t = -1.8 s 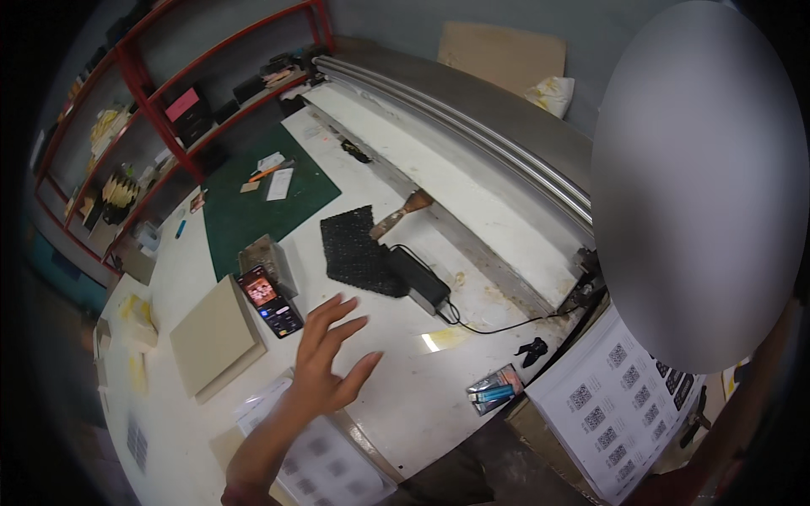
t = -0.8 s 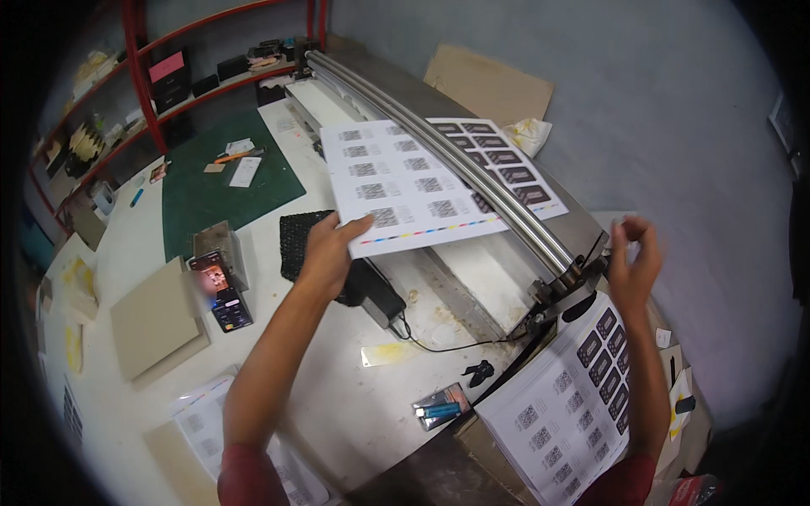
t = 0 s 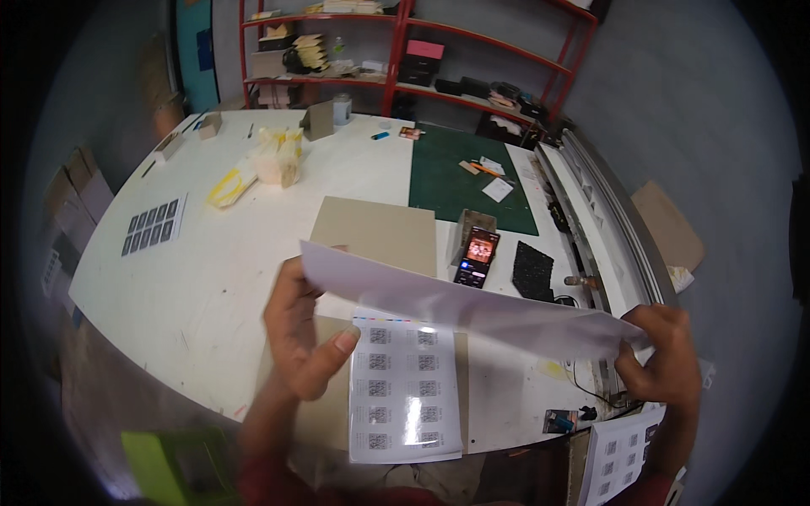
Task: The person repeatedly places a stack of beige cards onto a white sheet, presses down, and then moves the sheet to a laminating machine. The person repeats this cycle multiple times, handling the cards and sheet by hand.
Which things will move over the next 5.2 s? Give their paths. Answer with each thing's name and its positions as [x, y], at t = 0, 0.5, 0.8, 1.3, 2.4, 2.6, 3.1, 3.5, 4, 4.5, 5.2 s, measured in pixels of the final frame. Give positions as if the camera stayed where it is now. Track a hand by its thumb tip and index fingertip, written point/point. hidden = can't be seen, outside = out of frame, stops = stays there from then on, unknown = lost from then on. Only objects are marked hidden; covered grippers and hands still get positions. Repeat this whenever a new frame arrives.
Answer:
glossy printed QR code sheet: [468, 307] [366, 383] [359, 378] [354, 374] [346, 378] [343, 381] [344, 382] [343, 383] [345, 385] [341, 397] [340, 400]
beige cardboard card: [376, 234] [376, 234] [376, 234] [376, 234] [424, 375] [410, 387] stops
left hand: [335, 328]/[333, 251] [286, 341]/[281, 314] [279, 342]/[274, 314] [345, 387]/[340, 364] [348, 335]/[350, 325] [354, 341]/[357, 328] [357, 344]/[362, 329] [358, 345]/[363, 328] [362, 352]/[361, 328] [362, 390]/[359, 326] [362, 403]/[355, 340]
right hand: [625, 350]/[625, 329] [425, 332]/[423, 311] [416, 331]/[411, 311] [409, 330]/[404, 310] [480, 386]/[489, 369] [467, 404]/[476, 388] [467, 401]/[476, 384] [467, 400]/[476, 383] [466, 399]/[472, 388] [464, 398]/[472, 387] [402, 433]/[410, 411]

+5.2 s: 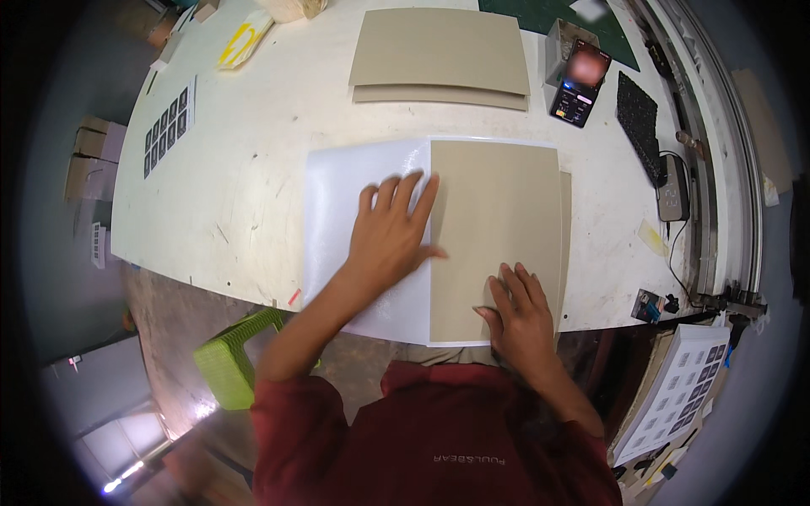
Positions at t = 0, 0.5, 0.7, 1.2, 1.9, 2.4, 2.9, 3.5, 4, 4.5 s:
glossy printed QR code sheet: [415, 272] [393, 266] [500, 247] [496, 247] [506, 237] [516, 258] stops
glossy printed QR code sheet: [675, 388] [675, 388] [675, 388] [675, 388] [675, 388] [656, 382] [655, 381] hidden [788, 240] [734, 184]
left hand: [440, 268]/[430, 186] [403, 330]/[334, 321] [486, 308]/[444, 244] [485, 307]/[449, 243] [467, 300]/[436, 239] [378, 210]/[358, 187] [396, 181]/[382, 151] [677, 252]/[697, 234] [735, 208]/[726, 199] [728, 182]/[720, 164]
right hand: [488, 307]/[499, 279] [488, 312]/[499, 284] [574, 285]/[576, 258] [460, 231]/[476, 179] [511, 353]/[539, 311] [663, 430]/[644, 452] [657, 440]/[653, 452] [717, 475]/[714, 473] [778, 289]/[776, 286] [771, 304]/[780, 308]

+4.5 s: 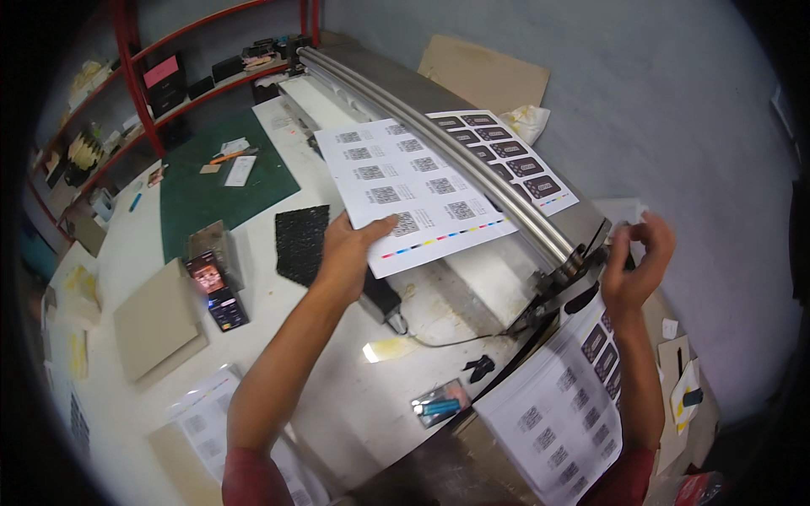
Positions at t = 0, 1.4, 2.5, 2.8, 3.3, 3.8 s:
glossy printed QR code sheet: [439, 190] [230, 469] [203, 473] [211, 478] [220, 480] [224, 481]
beige cardboard card: [157, 320] [157, 320] [129, 288] [252, 408] [248, 448] [248, 449]
left hand: [398, 218]/[389, 204] [179, 469]/[156, 441] [171, 460]/[147, 433] [183, 435]/[172, 418] [199, 437]/[191, 418] [202, 436]/[194, 419]
right hand: [608, 233]/[628, 216] [223, 391]/[215, 377] [175, 313]/[173, 300] [312, 420]/[313, 394] [322, 444]/[323, 426] [320, 447]/[322, 428]

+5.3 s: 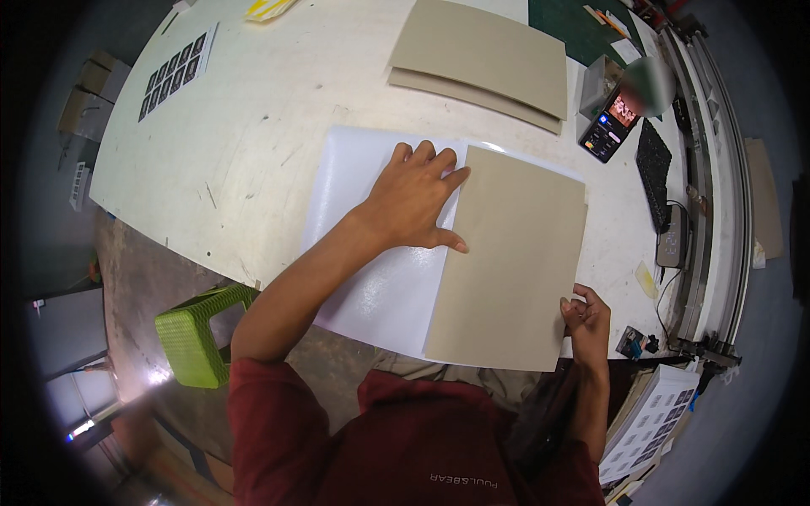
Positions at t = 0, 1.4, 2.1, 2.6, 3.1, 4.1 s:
glossy printed QR code sheet: [418, 268] [413, 280] [417, 284] [421, 279] [426, 258] [497, 259]
left hand: [459, 250]/[458, 172] [423, 254]/[459, 172] [424, 254]/[458, 169] [426, 258]/[459, 168] [439, 307]/[456, 198] [501, 317]/[467, 242]
right hand: [562, 300]/[563, 288] [562, 303]/[569, 294] [564, 302]/[570, 290] [564, 301]/[571, 290] [485, 321]/[502, 287] [532, 303]/[545, 258]

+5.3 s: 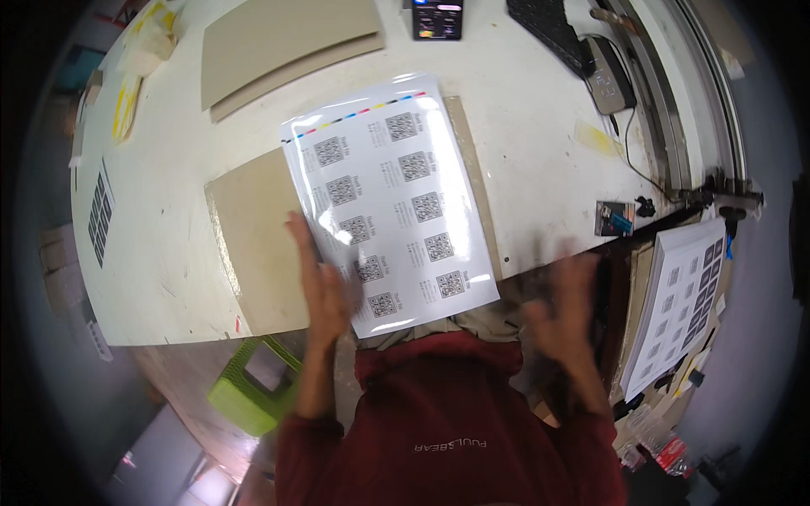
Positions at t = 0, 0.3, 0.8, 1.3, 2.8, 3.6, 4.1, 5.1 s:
glossy printed QR code sheet: [677, 304] [675, 309] [668, 315] hidden hidden [330, 228] [326, 222] [309, 246]
beige cardboard card: [289, 44] [289, 44] [289, 44] [289, 44] [289, 44] [289, 44] [281, 28] [410, 196]
left hand: [345, 256]/[298, 216] [278, 225]/[239, 196] [427, 165]/[415, 86] [656, 168]/[685, 136] unknown
right hand: [538, 308]/[565, 264] [689, 338]/[694, 356] [700, 363]/[697, 375] [784, 298]/[784, 295] unknown

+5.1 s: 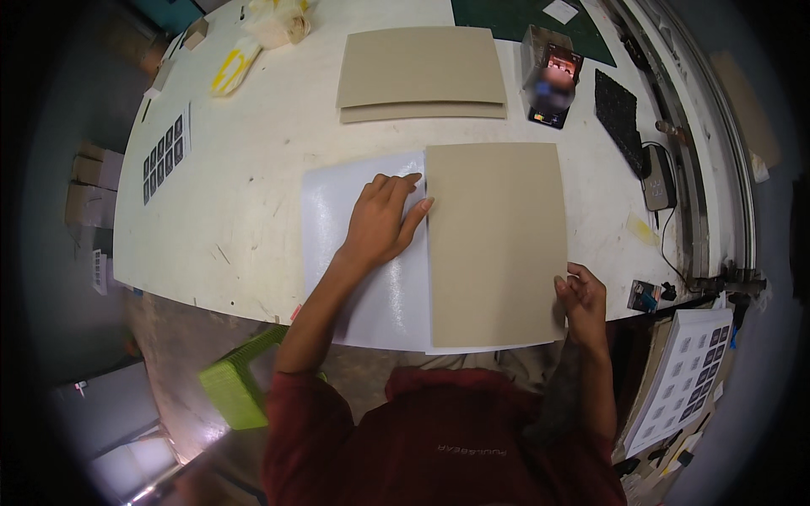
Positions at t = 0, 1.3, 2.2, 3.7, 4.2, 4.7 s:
glossy printed QR code sheet: [411, 259] [409, 286] [476, 269] [508, 258] [528, 267] [528, 267]
beige cardboard card: [496, 244] [487, 244] [520, 212] hidden hidden hidden
left hand: [425, 201]/[418, 181] [437, 261]/[423, 187] [475, 319]/[400, 264] [424, 280]/[406, 231] [367, 175]/[353, 145] [652, 185]/[666, 165]
right hand: [556, 280]/[556, 267] [553, 281]/[562, 274] [523, 305]/[516, 278] [645, 362]/[673, 349] [677, 417]/[671, 434] unknown

